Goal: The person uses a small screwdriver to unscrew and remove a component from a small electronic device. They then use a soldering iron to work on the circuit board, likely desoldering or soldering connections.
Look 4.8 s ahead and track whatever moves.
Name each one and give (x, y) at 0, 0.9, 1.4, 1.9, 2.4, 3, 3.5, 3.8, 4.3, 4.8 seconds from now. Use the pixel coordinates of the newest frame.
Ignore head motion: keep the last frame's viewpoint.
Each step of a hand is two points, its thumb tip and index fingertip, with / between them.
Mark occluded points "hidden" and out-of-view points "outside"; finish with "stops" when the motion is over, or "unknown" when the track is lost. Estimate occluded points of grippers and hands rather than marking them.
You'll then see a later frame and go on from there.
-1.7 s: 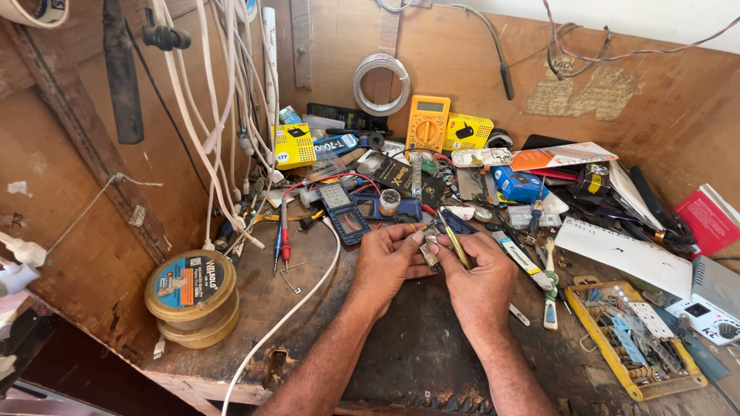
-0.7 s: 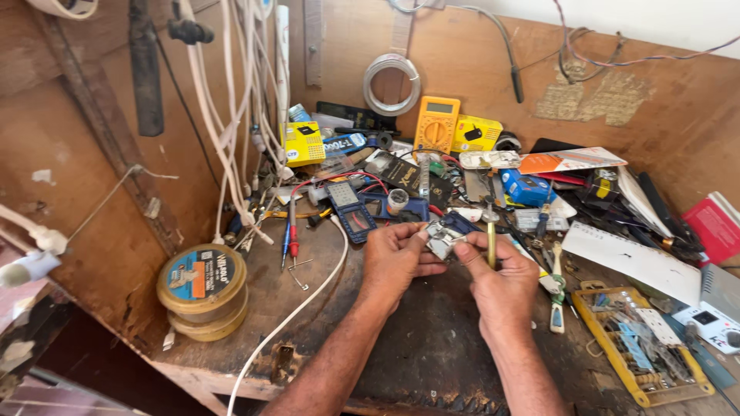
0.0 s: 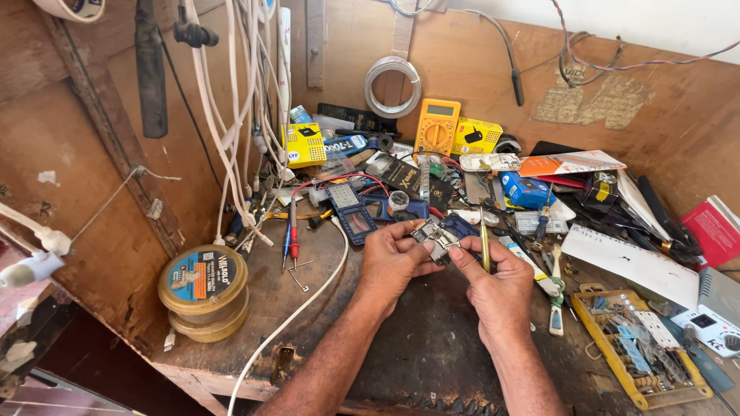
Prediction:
small phone circuit board: (435, 242) (439, 242) (437, 250) (440, 254) (446, 262) (445, 262) (447, 265) (446, 265) (431, 259) (430, 261)
thin yellow-green screwdriver: (484, 245) (514, 242) (510, 228) (516, 239) (481, 251) (479, 251) (491, 243) (514, 238) (486, 253) (496, 252)
small silver phone component: (451, 239) (469, 243) (480, 244) stops
left hand: (430, 242)/(428, 223) (432, 245)/(431, 224) (431, 248)/(435, 225) (436, 246)/(441, 225) (442, 256)/(449, 234) (439, 253)/(446, 234) (441, 255)/(449, 236) (440, 253)/(448, 234) (414, 257)/(409, 230) (410, 275)/(417, 231)
right hand: (454, 251)/(461, 244) (485, 239)/(488, 237) (493, 232)/(499, 228) (502, 234)/(504, 235) (457, 260)/(463, 248) (455, 259)/(460, 246) (472, 246)/(471, 249) (493, 233)/(489, 243) (464, 263)/(487, 257) (480, 258)/(501, 256)

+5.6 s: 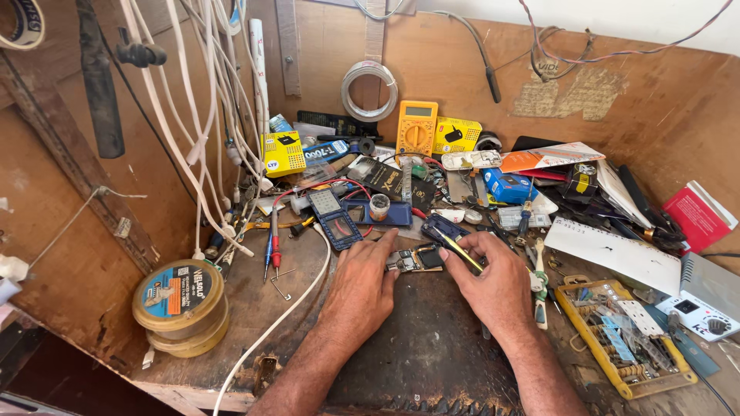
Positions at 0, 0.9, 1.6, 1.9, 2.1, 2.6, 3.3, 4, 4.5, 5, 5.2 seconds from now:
small phone circuit board: (414, 260) (409, 263) (402, 248) stops
thin yellow-green screwdriver: (460, 251) (448, 257) (443, 251) (433, 277) (424, 276) (432, 276) (521, 238) hidden hidden (558, 265) (558, 265)
dark blue screwdriver with taped neck: (525, 215) (525, 215) (525, 215) (525, 215) (525, 215) (525, 215) (525, 215) (531, 199) (521, 210) (447, 287) (443, 287)
left hand: (391, 274)/(392, 229) (388, 277)/(387, 227) (383, 271)/(372, 224) (382, 269)/(373, 228) (383, 268)/(372, 227) (384, 267)/(371, 224) (385, 271)/(378, 231) (384, 266)/(380, 229) (382, 267)/(374, 224) stops
right hand: (445, 255)/(464, 249) (430, 270)/(448, 249) (438, 255)/(441, 240) (421, 276)/(425, 267) (416, 277)/(418, 269) (425, 272)/(429, 266) (517, 245)/(525, 240) (509, 209)/(527, 215) (511, 218)/(521, 212) (438, 286)/(440, 272) (436, 291)/(438, 276)

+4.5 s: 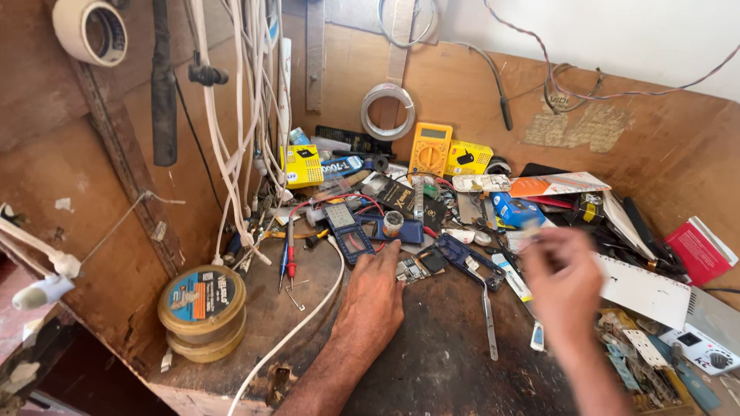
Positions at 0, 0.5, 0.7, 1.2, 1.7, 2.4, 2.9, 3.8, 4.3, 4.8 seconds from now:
dark blue screwdriver with taped neck: (538, 237) (460, 309) (456, 309) (453, 311) (454, 310) (452, 312) (444, 318) (449, 317) (456, 312) (455, 307)
right hand: (528, 244)/(537, 239) (455, 307)/(457, 293) (451, 312)/(453, 297) (450, 314)/(453, 300) (452, 307)/(454, 297) (451, 306)/(457, 308) (439, 322)/(447, 304) (442, 317)/(450, 304) (455, 307)/(457, 298) (460, 298)/(462, 295)

